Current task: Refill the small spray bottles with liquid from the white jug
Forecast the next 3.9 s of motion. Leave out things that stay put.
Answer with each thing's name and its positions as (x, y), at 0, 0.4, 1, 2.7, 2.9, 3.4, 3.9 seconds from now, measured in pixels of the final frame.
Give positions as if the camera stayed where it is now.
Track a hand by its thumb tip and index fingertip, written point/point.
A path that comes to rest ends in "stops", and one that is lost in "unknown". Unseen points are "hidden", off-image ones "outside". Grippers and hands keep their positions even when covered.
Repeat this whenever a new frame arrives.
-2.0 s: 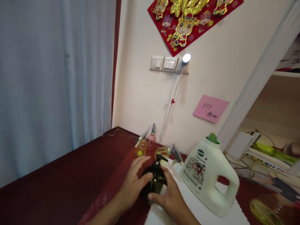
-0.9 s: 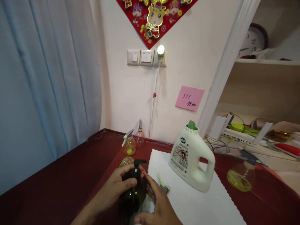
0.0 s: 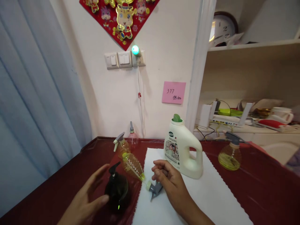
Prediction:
dark green round bottle: (117, 191) (117, 191) (117, 191) (180, 188) (179, 189) (179, 187) (187, 195)
black pump head with tube: (114, 170) (114, 170) (114, 170) (188, 168) (182, 167) (179, 166) (180, 176)
ribbed yellow spray bottle: (134, 166) (134, 166) (134, 166) (129, 168) (123, 168) (119, 169) (119, 169)
left hand: (107, 190)/(105, 167) (150, 122)/(157, 151) (64, 161)/(76, 158) (136, 188)/(146, 188) (127, 193)/(136, 193) (142, 191)/(148, 181) (181, 185)/(186, 175)
right hand: (157, 168)/(154, 164) (212, 113)/(200, 135) (128, 200)/(133, 165) (178, 202)/(185, 169) (176, 204)/(182, 170) (175, 205)/(181, 170) (177, 220)/(178, 174)

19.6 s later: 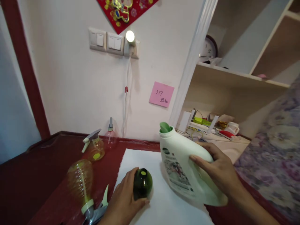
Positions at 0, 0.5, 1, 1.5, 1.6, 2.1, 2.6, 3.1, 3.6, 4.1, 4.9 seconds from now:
dark green round bottle: (142, 184) (143, 184) (143, 184) (143, 187) (143, 188) (142, 188) (144, 186) (147, 184) (150, 183) (150, 188) (143, 182)
black pump head with tube: outside outside outside outside outside (85, 197) (145, 147) (161, 152) (158, 166) (154, 167) (141, 168)
white jug with green spout: (187, 167) (162, 146) stops
right hand: (191, 154)/(194, 146) (171, 139)/(175, 137) (177, 148)/(181, 140) (141, 198)/(151, 167) (140, 200)/(150, 169) (139, 201)/(149, 171) (139, 203)/(148, 169) (139, 204)/(148, 168) (138, 203)/(148, 167) (156, 176)/(156, 155) (145, 176)/(145, 158)

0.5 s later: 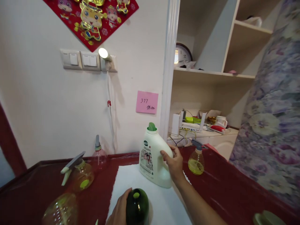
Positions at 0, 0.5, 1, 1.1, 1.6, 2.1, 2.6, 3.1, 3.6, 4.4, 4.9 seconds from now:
dark green round bottle: (138, 211) (138, 211) (139, 215) (139, 216) (138, 217) (139, 215) (141, 212) (144, 210) (144, 217) (139, 208) (139, 208)
black pump head with tube: hidden hidden hidden hidden outside (108, 186) (144, 174) (146, 190) (142, 191) (126, 197) (131, 195)
right hand: (162, 149)/(167, 145) (169, 159)/(172, 148) outside/(146, 186) outside/(146, 188) outside/(145, 191) outside/(144, 189) outside/(144, 187) outside/(143, 186) (149, 199)/(148, 172) (138, 202)/(137, 178) (138, 201)/(143, 174)

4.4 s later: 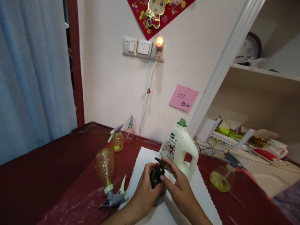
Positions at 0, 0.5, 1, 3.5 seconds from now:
dark green round bottle: (157, 181) (158, 181) (159, 180) (250, 205)
black pump head with tube: (160, 166) (162, 167) (163, 168) (268, 192)
left hand: (163, 183)/(158, 167) (162, 181)/(157, 167) (162, 183)/(157, 166) (123, 150)/(125, 143)
right hand: (161, 176)/(161, 158) (160, 175)/(166, 158) (159, 174)/(165, 161) (215, 215)/(213, 194)

